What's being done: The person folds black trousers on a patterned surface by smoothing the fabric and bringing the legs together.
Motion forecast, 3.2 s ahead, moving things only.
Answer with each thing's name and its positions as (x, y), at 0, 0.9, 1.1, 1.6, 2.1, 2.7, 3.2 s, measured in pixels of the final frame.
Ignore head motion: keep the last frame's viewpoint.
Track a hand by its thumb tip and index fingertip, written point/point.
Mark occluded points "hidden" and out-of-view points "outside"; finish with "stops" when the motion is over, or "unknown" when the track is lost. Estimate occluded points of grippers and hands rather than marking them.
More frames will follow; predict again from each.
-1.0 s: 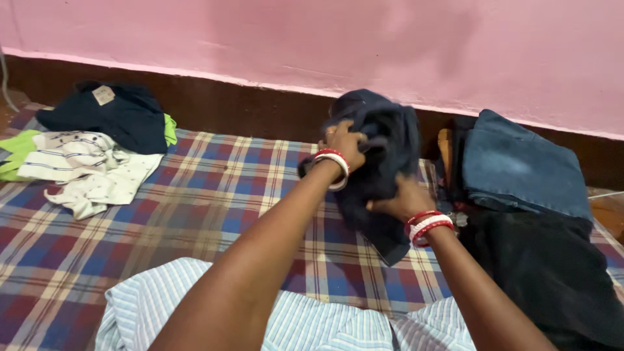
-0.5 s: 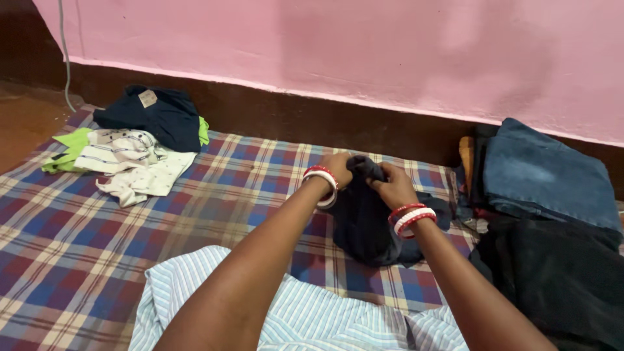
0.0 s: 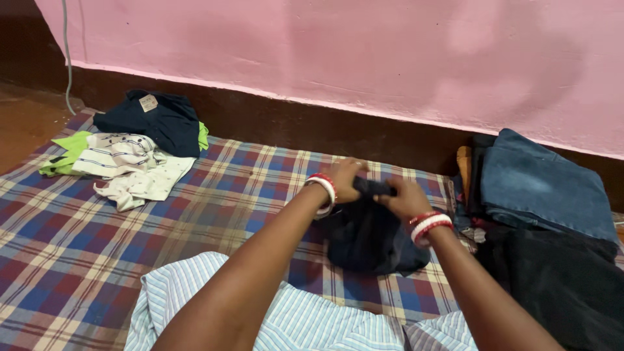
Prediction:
black trousers: (372, 232) (373, 233) (380, 232) (370, 215) (379, 234) (371, 220) (371, 239)
left hand: (359, 187)/(364, 166) (375, 192)/(368, 171) (369, 200)/(367, 187) (346, 145)/(348, 141) (392, 175)/(382, 150) (347, 133)/(351, 127) (348, 161)/(342, 151)
right hand: (378, 199)/(385, 187) (371, 192)/(377, 176) (384, 185)/(390, 168) (385, 212)/(388, 203) (397, 161)/(395, 151) (411, 197)/(415, 184) (412, 167)/(414, 157)

